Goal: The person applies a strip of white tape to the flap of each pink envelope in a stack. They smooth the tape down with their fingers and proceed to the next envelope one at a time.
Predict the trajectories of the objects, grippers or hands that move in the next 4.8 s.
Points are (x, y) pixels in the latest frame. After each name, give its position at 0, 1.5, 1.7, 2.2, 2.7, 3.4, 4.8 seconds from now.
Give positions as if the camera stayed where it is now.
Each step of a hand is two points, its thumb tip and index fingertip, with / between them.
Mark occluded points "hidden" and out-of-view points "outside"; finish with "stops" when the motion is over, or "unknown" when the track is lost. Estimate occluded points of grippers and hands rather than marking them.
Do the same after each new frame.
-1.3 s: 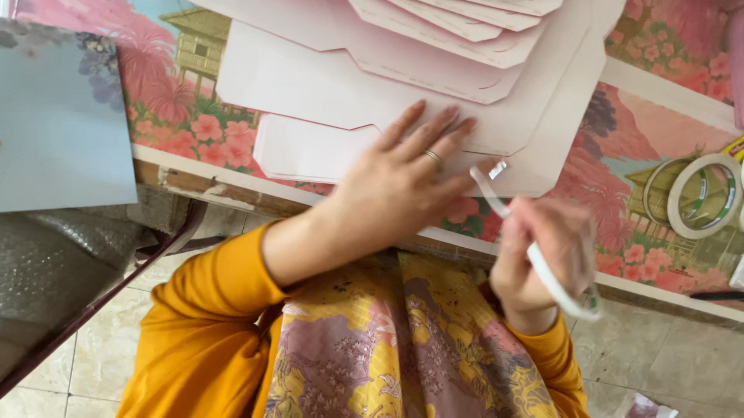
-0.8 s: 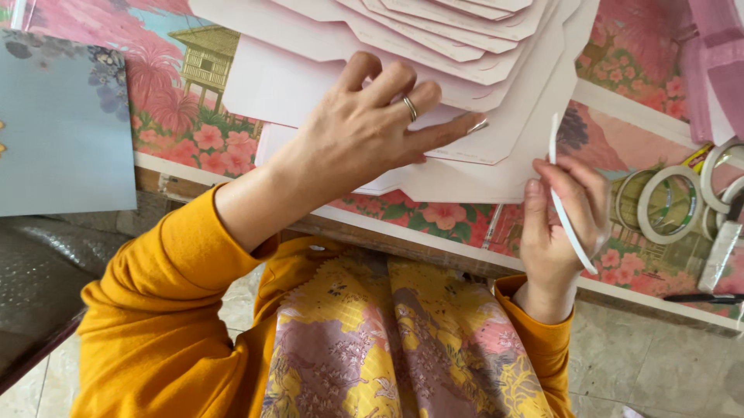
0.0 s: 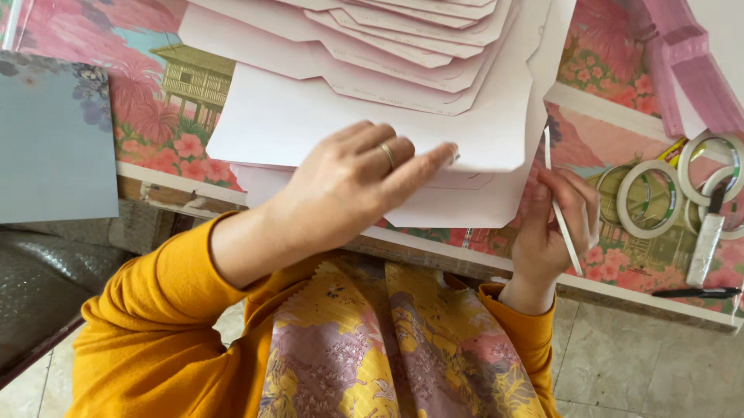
white tape roll: (568, 230) (492, 225) (492, 240) (492, 210) (542, 219) (568, 230) (523, 216)
small metal blade: (453, 156) (387, 146) (382, 133) (376, 175) (384, 164) hidden (381, 159)
pink envelope: (372, 122) (351, 117) (355, 106) (355, 109) (370, 117) (373, 106) (338, 71)
pink envelope: hidden hidden hidden hidden (363, 178) (363, 178) (350, 130)
left hand: (398, 154)/(446, 140) (357, 164)/(378, 141) (349, 148)/(371, 127) (361, 199)/(367, 175) (354, 182)/(376, 155) (460, 181)/(503, 176) (359, 179)/(377, 154)
right hand: (548, 184)/(543, 172) (435, 184)/(428, 169) (441, 194)/(431, 189) (434, 171)/(428, 176) (509, 165)/(507, 165) (544, 176)/(551, 169) (483, 166)/(496, 153)

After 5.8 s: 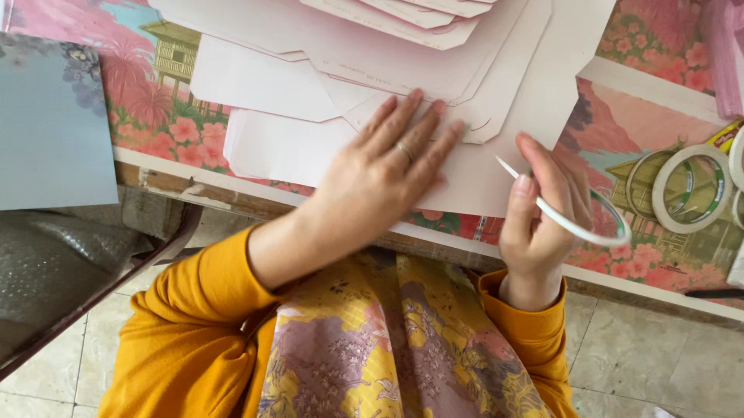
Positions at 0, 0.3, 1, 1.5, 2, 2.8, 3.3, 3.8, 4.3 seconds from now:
white tape roll: (581, 215) (541, 245) (528, 220) (546, 229) (564, 227) (562, 212) (568, 233) (521, 213) (578, 206)
small metal blade: (501, 171) (484, 171) (433, 129) (416, 143) (415, 165) (462, 83) (486, 150) (392, 165) hidden
pink envelope: (372, 157) (372, 157) (384, 155) (371, 139) (385, 140) (365, 79) (371, 83) (359, 70) (359, 70)
left hand: (445, 172)/(462, 124) (448, 224)/(482, 164) (415, 205)/(427, 120) (399, 178)/(403, 133) (371, 183)/(410, 160) (385, 111)/(457, 71) (475, 217)/(481, 144) (351, 187)/(386, 163) (415, 193)/(440, 167)
right hand: (528, 176)/(524, 144) (506, 192)/(508, 189) (463, 198)/(503, 147) (479, 195)/(485, 171) (526, 178)/(530, 174) (524, 164)/(526, 147) (535, 177)/(540, 163) (463, 172)/(459, 154) (534, 157)/(544, 155)

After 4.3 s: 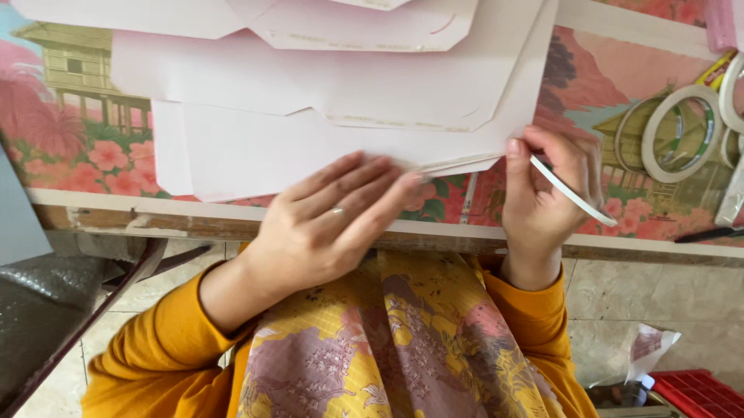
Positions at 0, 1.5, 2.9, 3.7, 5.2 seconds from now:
white tape roll: (572, 189) (513, 214) (565, 217) (546, 207) (526, 207)
small metal blade: hidden (391, 190) (443, 130) (369, 178) (347, 145)
pink envelope: (349, 142) (279, 90) (279, 90) hidden hidden
pink envelope: hidden (335, 156) (288, 86) (252, 48) (252, 48)
pink envelope: hidden hidden (320, 147) (323, 147) (287, 99)
left hand: (391, 206)/(415, 175) (343, 217)/(379, 188) (439, 187)/(439, 127) (333, 206)/(361, 174) (326, 180)/(339, 137)
right hand: (519, 138)/(530, 133) (443, 166)/(434, 146) (518, 171)/(516, 137) (487, 148)/(494, 134) (456, 165)/(447, 145)

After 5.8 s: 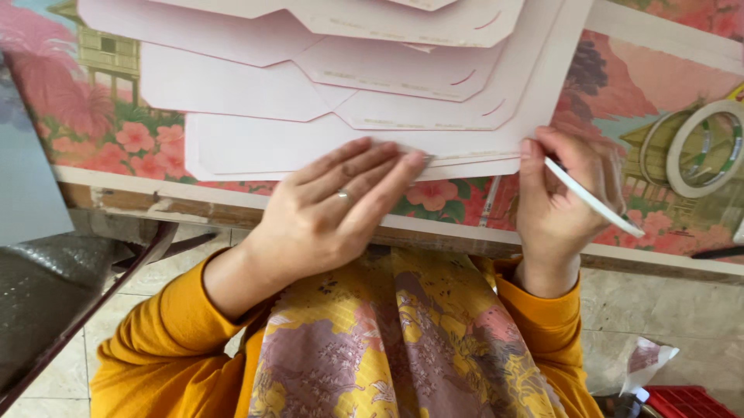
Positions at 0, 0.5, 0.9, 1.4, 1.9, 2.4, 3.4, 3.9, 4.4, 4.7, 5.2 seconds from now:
white tape roll: (593, 195) (610, 208) (588, 227) (537, 209) (585, 198) (587, 204) (514, 209) (580, 196) (570, 219) (595, 228) (530, 232)
small metal blade: (425, 159) (476, 119) (464, 127) (378, 167) (422, 135) (464, 105) (378, 171) (450, 163) (463, 139) (469, 127) (360, 176)
pink envelope: (325, 91) (310, 79) (283, 25) (283, 25) (283, 25) (283, 25) hidden hidden hidden hidden hidden
pink envelope: (349, 142) (359, 128) (322, 81) (315, 83) (315, 83) (301, 74) (288, 47) (288, 47) hidden hidden hidden
pink envelope: hidden hidden (358, 138) (354, 140) (354, 140) (351, 126) (320, 98) (320, 98) (293, 56) (286, 54) (286, 54)
pink envelope: hidden hidden hidden hidden hidden hidden (350, 139) (348, 143) (338, 103) (326, 93) (313, 101)
pink envelope: hidden hidden hidden hidden hidden hidden hidden hidden (356, 156) (356, 156) (330, 154)
left hand: (392, 186)/(416, 156) (435, 147)/(468, 115) (474, 195)/(461, 117) (327, 200)/(367, 163) (405, 193)/(421, 161) (399, 125)/(456, 98) (342, 201)/(372, 167) (418, 194)/(443, 157) (384, 115)/(445, 100) (461, 197)/(465, 129) (313, 200)/(353, 166)
right hand: (535, 139)/(543, 133) (571, 146)/(570, 138) (549, 172)/(547, 138) (467, 162)/(456, 142) (533, 137)/(537, 135) (546, 139)/(548, 135) (442, 157)/(431, 134) (523, 137)/(527, 136) (527, 174)/(527, 132) (550, 180)/(542, 135) (466, 187)/(458, 163)

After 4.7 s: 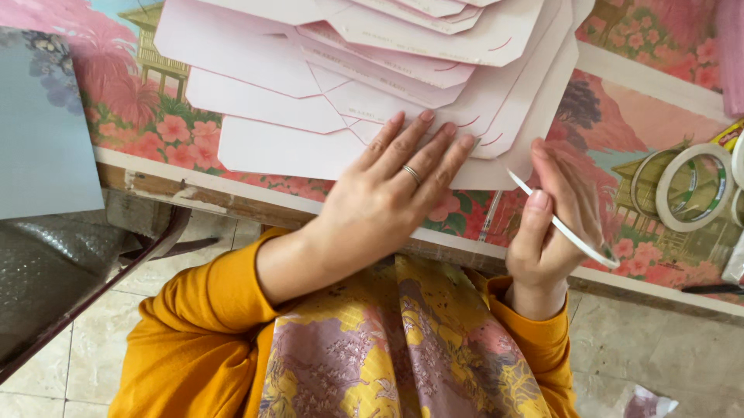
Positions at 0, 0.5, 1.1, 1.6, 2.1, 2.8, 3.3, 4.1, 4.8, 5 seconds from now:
white tape roll: (584, 237) (525, 237) (587, 248) (553, 268) (529, 238) (608, 229) (561, 218) (536, 262) (584, 235) (551, 231)
small metal blade: (474, 142) (377, 172) (404, 183) (378, 177) (406, 189) (576, 200) (532, 179) (481, 155) (391, 160) (380, 155)
pink envelope: (349, 107) (338, 111) (338, 111) (338, 111) (338, 111) (338, 111) (336, 67) (321, 45) stops
pink envelope: (372, 153) (353, 152) (367, 153) (355, 149) (364, 152) (372, 158) (358, 114) (338, 93) stops
left hand: (464, 206)/(470, 142) (334, 190)/(371, 163) (362, 195)/(399, 175) (340, 200)/(373, 174) (365, 206)/(402, 183) (502, 206)/(557, 206) (401, 116)/(453, 86) (463, 213)/(483, 141) (339, 179)/(384, 153) (348, 174)/(374, 151)
right hand: (544, 191)/(538, 153) (469, 194)/(463, 173) (543, 196)/(555, 183) (508, 234)/(529, 225) (481, 192)/(488, 177) (525, 170)/(530, 174) (553, 224)/(528, 156) (501, 201)/(492, 203) (547, 177)/(558, 156) (486, 194)/(491, 170)

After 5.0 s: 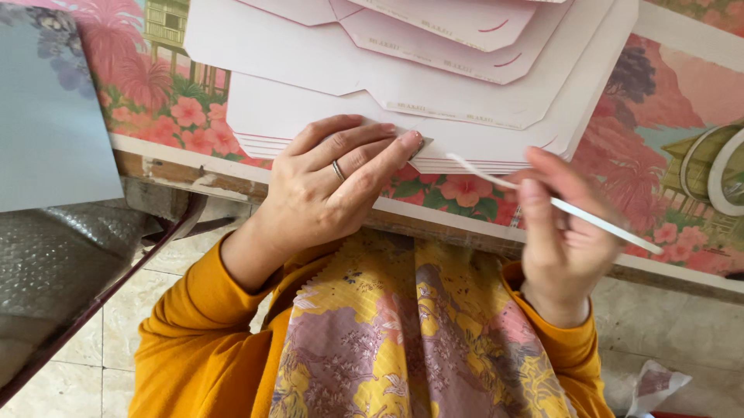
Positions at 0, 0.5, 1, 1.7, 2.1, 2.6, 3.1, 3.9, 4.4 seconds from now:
white tape roll: (604, 224) (606, 224) (637, 213) (630, 235) (607, 220) (585, 214) (586, 216) (553, 210) (611, 199)
small metal blade: (421, 144) (427, 153) (466, 142) (512, 129) (474, 113) hidden hidden (401, 83) (409, 117)
pink envelope: (395, 122) (393, 123) (397, 127) (365, 66) (360, 69) (377, 44) stops
left hand: (384, 165)/(414, 140) (378, 174)/(423, 148) (546, 199)/(590, 164) (505, 189)/(508, 123) (441, 122)/(470, 96) (514, 111)/(524, 104) (523, 124)/(579, 106) (334, 123)/(392, 77) (367, 144)/(402, 111)
right hand: (531, 181)/(537, 155) (557, 154)/(561, 140) (567, 150)/(568, 155) (591, 179)/(593, 147) (556, 158)/(561, 142) (547, 168)/(547, 143) (549, 173)/(549, 146) (478, 155)/(471, 131) (556, 130)/(556, 124)

